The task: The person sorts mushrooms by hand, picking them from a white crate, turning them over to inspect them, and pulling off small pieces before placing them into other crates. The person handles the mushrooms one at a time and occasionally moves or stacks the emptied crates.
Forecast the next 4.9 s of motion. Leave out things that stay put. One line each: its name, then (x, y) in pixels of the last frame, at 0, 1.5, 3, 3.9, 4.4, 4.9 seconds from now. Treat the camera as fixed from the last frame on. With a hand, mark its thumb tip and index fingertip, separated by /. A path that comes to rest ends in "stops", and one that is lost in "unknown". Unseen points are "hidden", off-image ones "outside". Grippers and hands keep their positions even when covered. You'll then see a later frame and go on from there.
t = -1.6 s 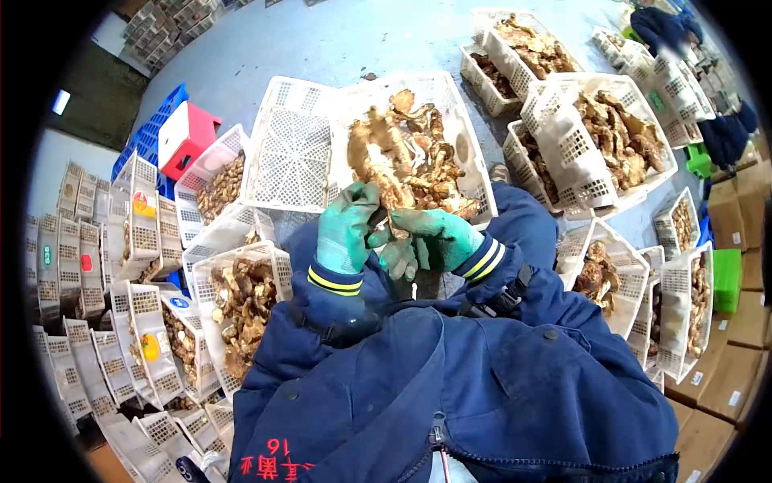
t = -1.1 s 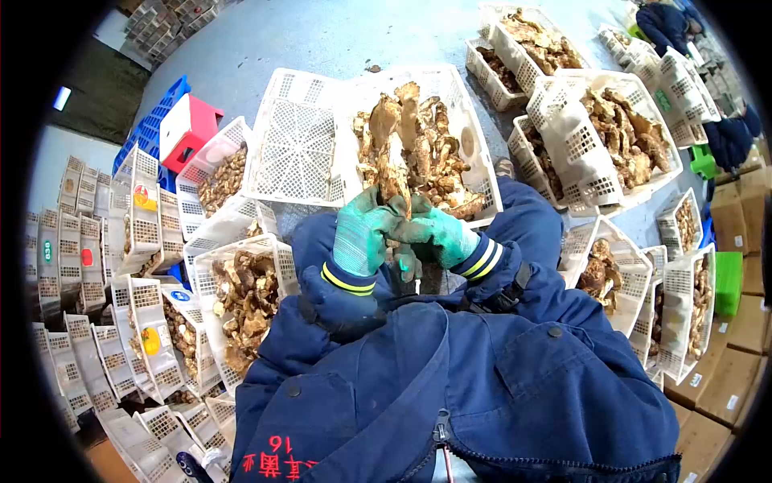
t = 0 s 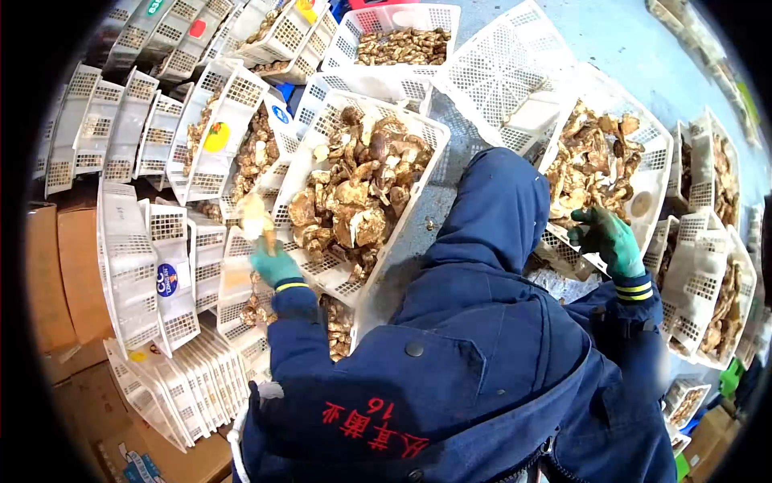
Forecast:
large wide-capped mushroom: hidden hidden hidden (585, 204) (632, 153) (543, 150)
left hand: (282, 245)/(270, 236) (332, 218)/(314, 203) (576, 188)/(578, 179) (476, 139)/(477, 127) (607, 198)/(613, 194) (533, 164)/(554, 140)
right hand: (605, 214)/(586, 211) (596, 235)/(591, 212) (617, 231)/(620, 214) (596, 219)/(596, 212) (635, 215)/(649, 193) (647, 221)/(649, 205)

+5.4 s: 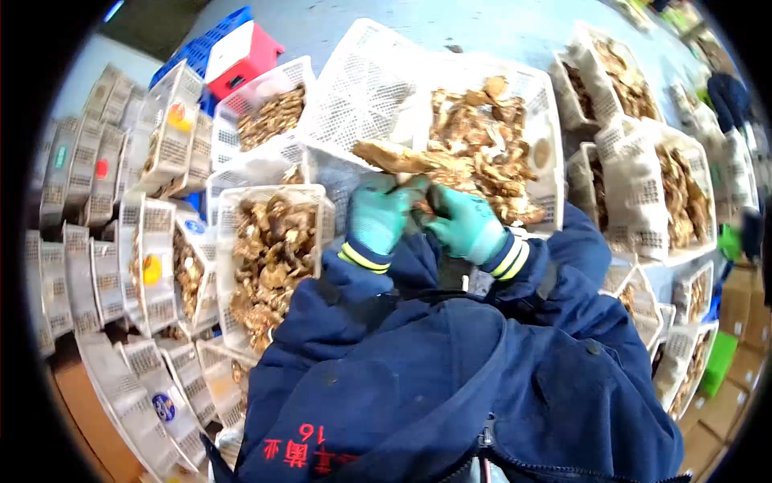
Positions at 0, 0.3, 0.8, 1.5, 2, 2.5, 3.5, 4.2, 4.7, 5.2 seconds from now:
empty white perforated crate: (368, 91) (368, 91) (368, 91) (368, 91) (368, 91) (368, 91) (369, 97) (303, 95) (185, 246) (225, 263)
white crate filled with large mushrooms: (273, 263) (273, 263) (273, 263) (273, 263) (273, 263) (276, 270) (295, 276) (295, 276) (295, 276) (312, 295)
large wide-capped mushroom: (410, 165) (277, 200) (242, 232) (250, 217) (247, 224) (247, 224) (247, 224) hidden hidden hidden
left hand: (417, 184)/(419, 187) (269, 218)/(289, 211) (248, 254)/(252, 259) (263, 224)/(245, 213) (273, 297)/(274, 292) (269, 352)/(259, 350) (318, 136)/(301, 127) (244, 143)/(236, 141) (195, 341)/(196, 337) (225, 364)/(234, 354)
right hand: (420, 222)/(426, 200) (461, 203)/(460, 183) (474, 213)/(470, 192) (476, 212)/(472, 199) (467, 198)/(463, 180) (465, 205)/(460, 184) (519, 191)/(520, 184) (510, 193)/(507, 176) (368, 209)/(362, 187) (308, 190)/(312, 170)

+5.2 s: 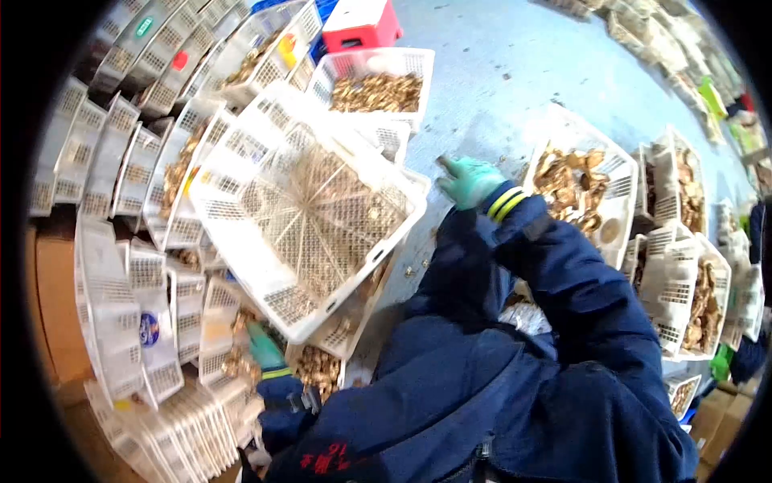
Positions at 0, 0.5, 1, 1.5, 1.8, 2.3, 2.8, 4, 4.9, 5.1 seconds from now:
empty white perforated crate: (308, 211) (309, 205) (304, 198) (328, 147) (331, 83) (554, 34) (606, 93) (714, 97) (735, 105) (712, 65)
white crate filled with large mushrooms: (352, 278) (369, 254) (361, 254) (388, 224) (435, 159) (538, 113) (628, 163) (664, 144) (685, 148) (685, 148)
left hand: (252, 316)/(263, 308) (272, 300)/(281, 301) (296, 262)/(298, 268) (267, 249)/(267, 251) (262, 207)/(258, 207) (574, 226)/(555, 217) (594, 176)/(571, 178) (643, 79)/(623, 88) (736, 108)/(713, 97) (710, 74)/(689, 72)
right hand: (442, 181)/(445, 164) (424, 185)/(426, 177) (423, 173)/(424, 169) (482, 146)/(488, 152) (596, 128)/(598, 138) (691, 198)/(686, 205) (728, 190)/(726, 197) (763, 230)/(751, 231) unknown

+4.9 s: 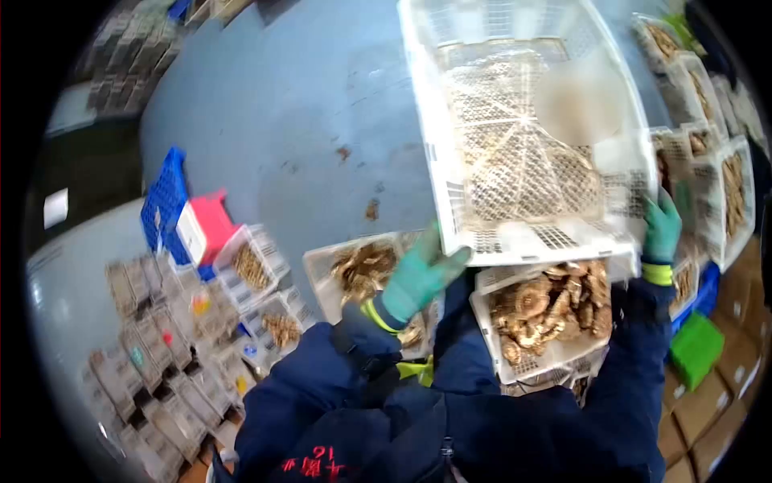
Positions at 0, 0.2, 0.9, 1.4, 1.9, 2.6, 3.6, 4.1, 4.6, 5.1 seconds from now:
empty white perforated crate: (528, 127) (454, 141) (317, 319) (318, 339) (325, 339) stops
large mushroom with split brown cap: hidden hidden hidden hidden (433, 246) (450, 328) (415, 394) (457, 394) (357, 361) (342, 351)
left hand: (467, 257)/(454, 217) (396, 292)/(392, 270) (305, 384)/(303, 387) (348, 348)/(329, 345) (359, 345)/(364, 341) (358, 351)/(351, 343) (426, 394)/(415, 387) (433, 396)/(428, 382) (360, 368)/(371, 359) (366, 347)/(360, 338)
right hand: (644, 199)/(647, 181) (618, 219)/(624, 195) (380, 302)/(375, 285) (463, 268)/(466, 255) (428, 234)/(438, 224) (459, 310)/(455, 299) (464, 389)/(457, 383) (470, 371)/(453, 377) (484, 298)/(477, 288) (457, 289)/(459, 280)

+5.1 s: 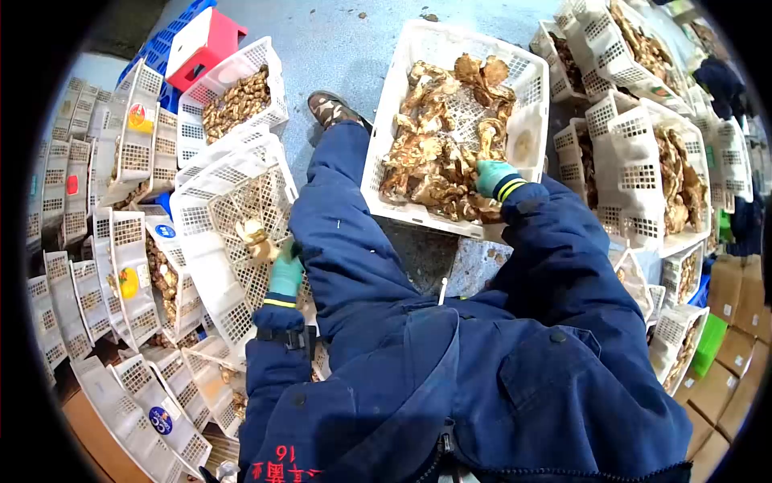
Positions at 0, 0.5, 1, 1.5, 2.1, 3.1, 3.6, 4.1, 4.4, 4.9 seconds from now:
mushroom with dark round cap: (489, 145) (502, 164) (505, 199) (513, 180) (549, 174) hidden hidden hidden hidden hidden
small round-capped mushroom: hidden hidden hidden hidden hidden (537, 151) (490, 130) (467, 99) (366, 167) (227, 258)
left hand: (302, 247)/(297, 234) (336, 255)/(335, 245) (296, 240)/(309, 232) (318, 273)/(329, 257) (333, 271)/(330, 261) (417, 213)/(422, 195) (433, 206)/(437, 193) (434, 193)/(437, 177) (403, 211)/(408, 193) (338, 169)/(369, 166)
right hand: (479, 181)/(481, 171) (534, 150)/(524, 109) (564, 203)/(537, 159) (564, 170)/(537, 125) (579, 165)/(576, 150) (654, 182)/(656, 178) (475, 138)/(490, 142) (470, 112)/(461, 110) (399, 190)/(389, 178) (438, 106)/(445, 95)

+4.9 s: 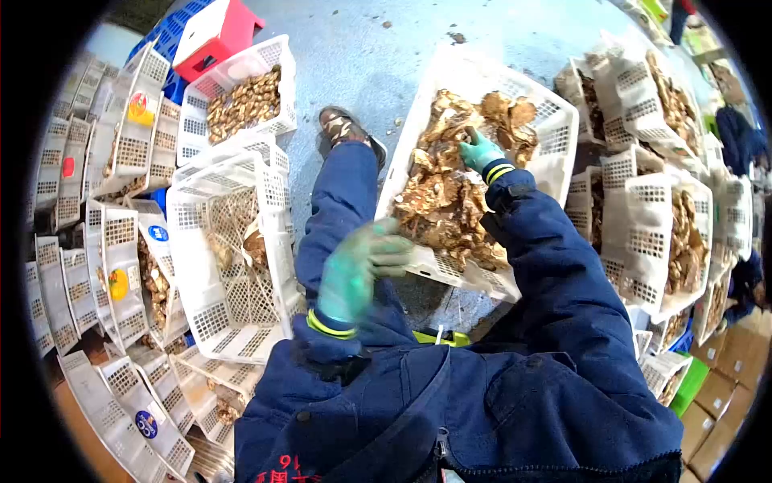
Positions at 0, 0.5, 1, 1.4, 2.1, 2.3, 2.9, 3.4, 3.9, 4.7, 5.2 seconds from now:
small pale brown mushroom: (458, 145) (400, 191) (228, 299) stops
thick-stemmed brown mushroom: hidden (467, 149) (467, 149) (462, 137) (428, 244) (434, 250) (425, 226) (441, 220) (222, 210) (216, 217) (216, 217)
broad-capped tan mushroom: hidden hidden hidden hidden (448, 125) (448, 125) (448, 125) (448, 125) (448, 125) (444, 151) (460, 225)
left hand: (355, 235)/(386, 222) (393, 228)/(419, 219) (272, 228)/(314, 209) (400, 224)/(423, 228) (422, 282)/(431, 278) (417, 289)/(433, 286) (411, 292)/(412, 270) (407, 298)/(410, 249) (248, 220)/(278, 202) (401, 225)/(424, 218) (449, 300)/(443, 278)
right hand: (459, 146)/(468, 132) (428, 234)/(435, 214) (472, 166)/(481, 154) (462, 153)/(470, 149) (436, 239)/(404, 241) (436, 255)/(411, 250) (433, 261)/(414, 235) (443, 241)/(432, 228) (472, 150)/(469, 136) (471, 171)/(453, 163) (469, 272)/(455, 247)

